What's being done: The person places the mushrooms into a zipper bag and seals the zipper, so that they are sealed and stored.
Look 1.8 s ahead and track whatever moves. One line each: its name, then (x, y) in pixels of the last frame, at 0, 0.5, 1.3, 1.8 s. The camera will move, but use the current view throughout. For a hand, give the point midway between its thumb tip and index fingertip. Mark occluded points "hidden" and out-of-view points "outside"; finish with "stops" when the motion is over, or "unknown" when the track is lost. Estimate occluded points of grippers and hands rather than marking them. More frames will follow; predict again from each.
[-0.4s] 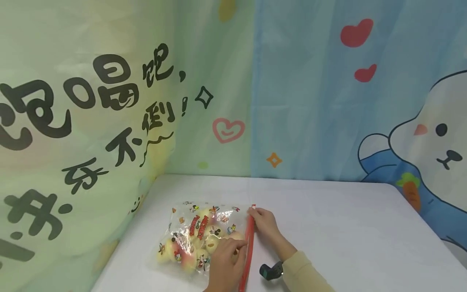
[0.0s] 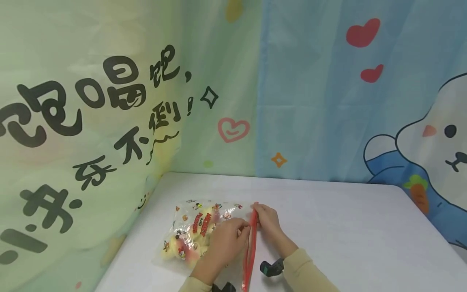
left hand: (254, 223) (256, 202) (253, 191) (255, 190)
right hand: (259, 204) (257, 204) (254, 248) (258, 276)

